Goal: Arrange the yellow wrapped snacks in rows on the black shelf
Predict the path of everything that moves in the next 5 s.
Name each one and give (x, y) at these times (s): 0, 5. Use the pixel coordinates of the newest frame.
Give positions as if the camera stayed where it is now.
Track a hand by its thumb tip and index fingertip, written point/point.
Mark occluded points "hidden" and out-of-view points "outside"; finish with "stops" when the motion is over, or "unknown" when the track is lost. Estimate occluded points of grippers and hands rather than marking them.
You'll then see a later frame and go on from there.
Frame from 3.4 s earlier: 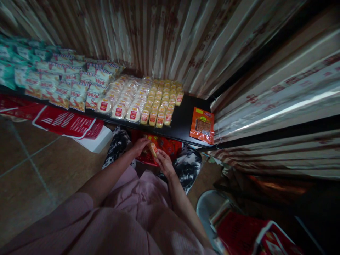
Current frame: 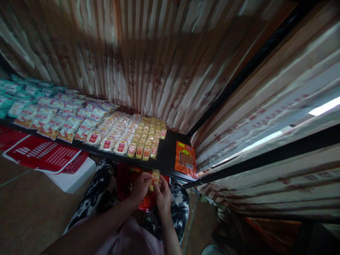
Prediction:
yellow wrapped snack with red label: (155, 180) (162, 137)
left hand: (151, 181)/(151, 178) (161, 182)/(163, 174)

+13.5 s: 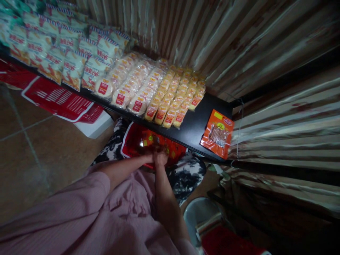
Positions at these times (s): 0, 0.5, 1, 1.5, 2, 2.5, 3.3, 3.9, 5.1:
yellow wrapped snack with red label: hidden hidden hidden (156, 151) (166, 152) (168, 150) (175, 151) (172, 147) (188, 135)

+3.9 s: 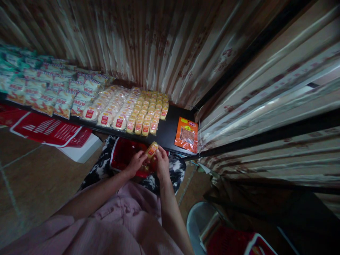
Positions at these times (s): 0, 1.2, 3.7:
yellow wrapped snack with red label: (151, 151) (161, 138) hidden
left hand: (149, 154)/(149, 155) (153, 147)/(157, 141) unknown

